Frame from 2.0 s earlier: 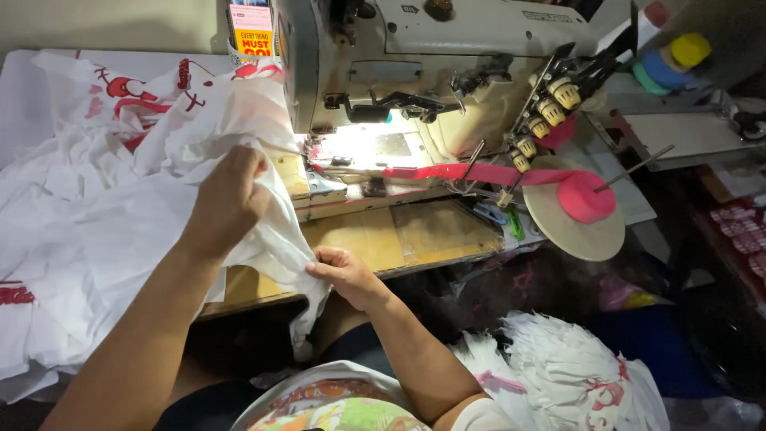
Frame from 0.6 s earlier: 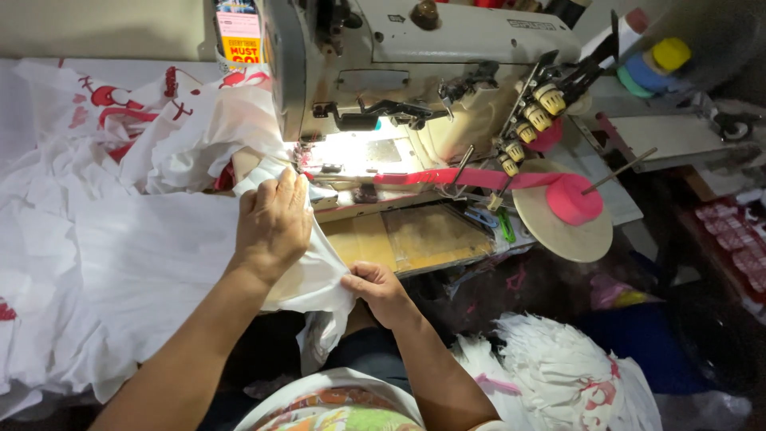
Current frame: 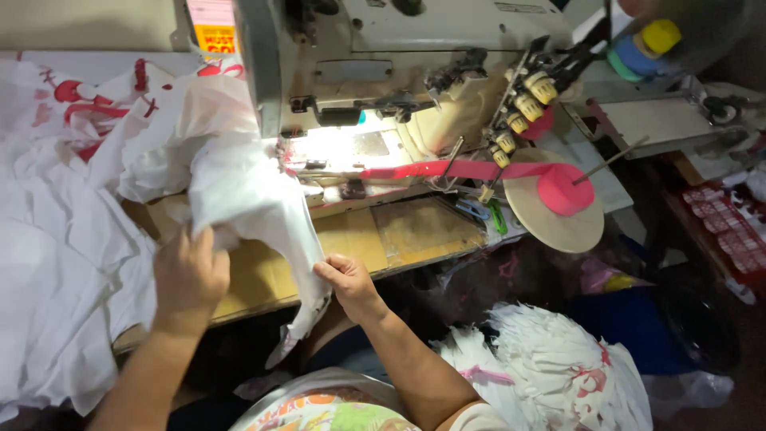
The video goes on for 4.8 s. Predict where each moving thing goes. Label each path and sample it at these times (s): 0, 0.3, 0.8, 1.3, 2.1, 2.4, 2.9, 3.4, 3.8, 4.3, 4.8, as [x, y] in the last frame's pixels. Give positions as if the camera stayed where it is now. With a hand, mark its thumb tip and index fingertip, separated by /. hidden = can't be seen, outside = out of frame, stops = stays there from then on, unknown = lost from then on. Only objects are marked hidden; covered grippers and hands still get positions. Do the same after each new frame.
white printed tank top: [245, 198] [251, 183] [276, 225] [290, 252] [248, 171] [223, 172] [197, 118] [172, 125] [228, 246] [111, 315] [146, 244]
left hand: [218, 251]/[211, 242] [226, 168]/[213, 149] [261, 288]/[271, 286] [266, 297]/[279, 297] [240, 152]/[236, 156] [282, 217]/[269, 185] [257, 149]/[255, 128] [205, 196]/[204, 197] [274, 245]/[276, 210] [232, 368]/[247, 349] [207, 270]/[209, 278]
right hand: [316, 264]/[317, 273] [314, 257]/[318, 264] [318, 276]/[298, 266] [330, 226]/[328, 219] [299, 218]/[296, 222] [304, 235]/[301, 212] [296, 196]/[289, 181] [300, 231]/[294, 210] [285, 302]/[278, 289] [227, 304]/[171, 242] [222, 304]/[231, 294]

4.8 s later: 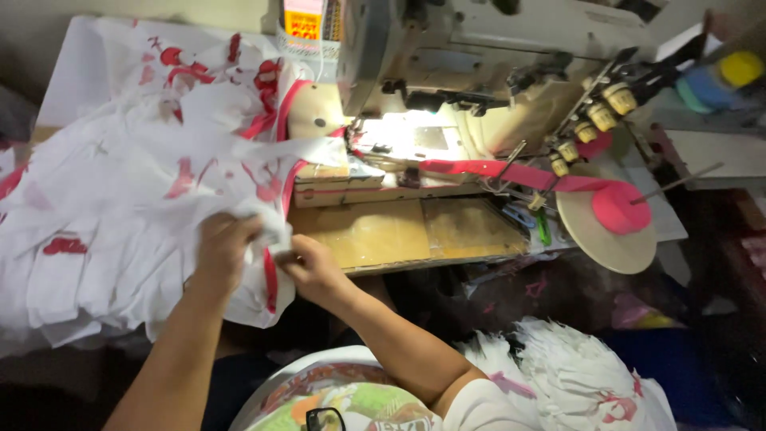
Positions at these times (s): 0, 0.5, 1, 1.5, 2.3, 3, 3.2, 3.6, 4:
white printed tank top: [227, 192] [271, 191] [311, 175] [323, 177] [288, 122] [263, 108] [241, 79] [243, 92] [243, 92]
white printed tank top: hidden hidden hidden hidden [117, 210] [117, 210] [117, 210] [103, 214] [93, 221]
left hand: [264, 229]/[265, 237] [338, 184]/[343, 160] [351, 217]/[352, 215] [326, 148]/[323, 127] [297, 209]/[302, 204] [240, 148]/[243, 156] [188, 112]/[191, 118] [53, 246]/[64, 228] [38, 252]/[40, 234]
right hand: [276, 261]/[284, 253] [379, 237]/[379, 240] [386, 221]/[386, 222] [369, 242]/[371, 247] [367, 200]/[366, 175] [344, 230]/[333, 213] [349, 233]/[337, 222] [339, 231]/[332, 224] [339, 232]/[332, 228]

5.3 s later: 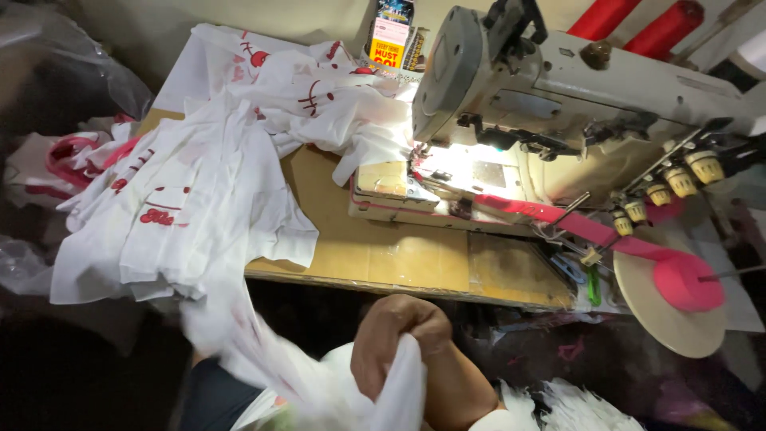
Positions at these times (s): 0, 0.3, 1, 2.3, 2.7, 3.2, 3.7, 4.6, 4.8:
white printed tank top: [299, 371] [335, 390] [320, 213] [403, 221] [387, 195] [405, 197] [396, 251] [380, 203] [378, 175]
right hand: [403, 343]/[369, 359] [351, 408]/[277, 408] [367, 263]/[354, 241] [417, 264]/[419, 271] [415, 261]/[417, 270] [410, 205]/[411, 212] [423, 279]/[421, 278] [416, 225]/[411, 233] [414, 218]/[410, 227]

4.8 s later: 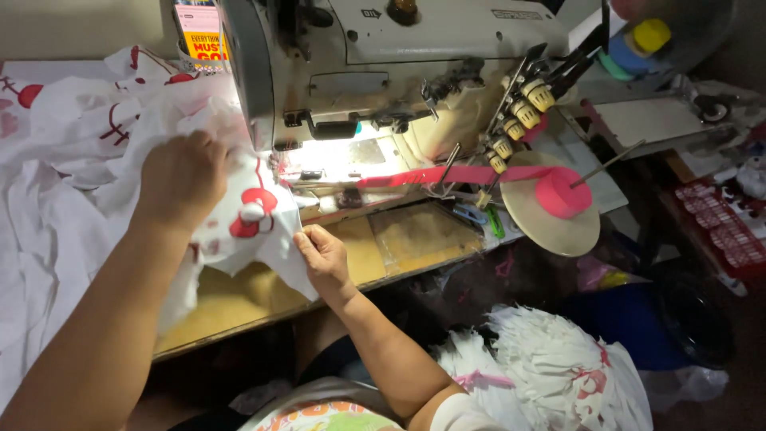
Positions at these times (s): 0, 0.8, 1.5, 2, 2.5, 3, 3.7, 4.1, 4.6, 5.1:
white printed tank top: [233, 204] [201, 121] [244, 264] [298, 277] [114, 272] [218, 236] [246, 234] [241, 229] [249, 221] [235, 206]
left hand: [220, 157]/[209, 166] [238, 148]/[237, 129] [254, 282]/[251, 281] [259, 413]/[274, 397] [131, 360]/[123, 327] [251, 221]/[265, 207] [255, 209]/[262, 201] [273, 225]/[279, 200] [280, 265]/[280, 251] [261, 197]/[253, 183]
right hand: [298, 232]/[297, 243] [290, 206]/[282, 192] [276, 265]/[260, 258] [365, 255]/[382, 264] [206, 326]/[210, 300] [281, 265]/[284, 268] [338, 249]/[338, 249] [340, 244]/[340, 245] [341, 243]/[342, 245] [303, 257]/[304, 257]

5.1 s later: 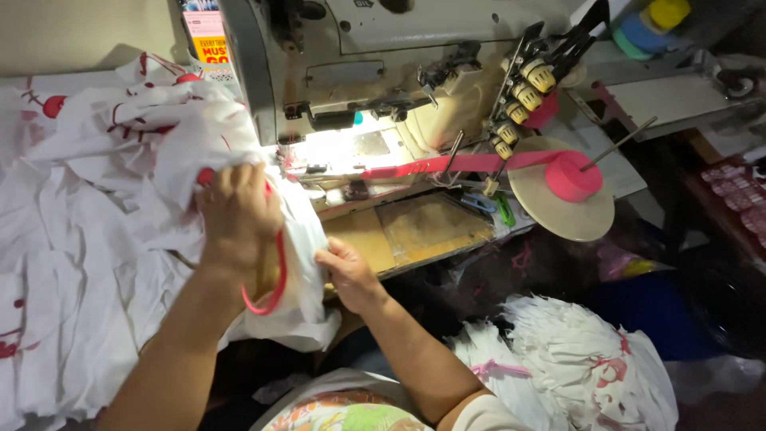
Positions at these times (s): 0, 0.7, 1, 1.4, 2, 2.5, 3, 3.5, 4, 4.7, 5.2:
white printed tank top: [245, 204] [243, 180] [258, 212] [245, 229] [225, 209] [207, 168] [198, 163] [178, 180] [149, 156] stops
white printed tank top: [60, 305] [60, 305] [60, 305] [60, 305] [60, 305] [60, 305] [43, 314] [75, 325] [86, 430] [32, 369] [130, 320]
left hand: [270, 194]/[262, 180] [281, 295]/[282, 292] [251, 308]/[253, 305] [212, 295]/[215, 295] [197, 229]/[214, 231] [190, 204]/[181, 176] [29, 303]/[13, 280] [114, 387]/[143, 341] outside outside [77, 184]/[75, 157]
right hand: [313, 251]/[314, 251] [301, 248]/[308, 245] [286, 252]/[284, 237] [310, 241]/[314, 222] [312, 227]/[299, 205] [268, 234]/[261, 231] [185, 243]/[164, 193] [115, 306]/[148, 218] [155, 317]/[141, 295] [99, 318]/[115, 279] [210, 312]/[198, 304]

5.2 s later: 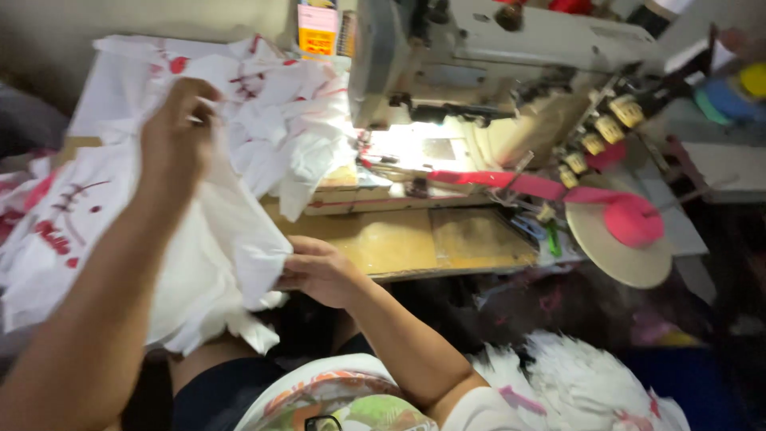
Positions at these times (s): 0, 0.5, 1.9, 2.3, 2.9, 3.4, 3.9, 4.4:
white printed tank top: [215, 251] [301, 241] [312, 253] [317, 249] [323, 208] [331, 203] [353, 256] [338, 239]
left hand: [210, 126]/[217, 103] [322, 136]/[327, 131] [353, 193]/[353, 174] [365, 180]/[364, 163] [308, 196]/[301, 166] [333, 227]/[336, 207] [325, 278]/[331, 279] [301, 264]/[322, 245]
right hand: [284, 260]/[274, 251] [364, 262]/[366, 265] [380, 264]/[375, 260] [392, 258]/[391, 264] [378, 262]/[377, 266] [362, 202]/[362, 207] [456, 263]/[454, 259] [373, 223]/[373, 234]

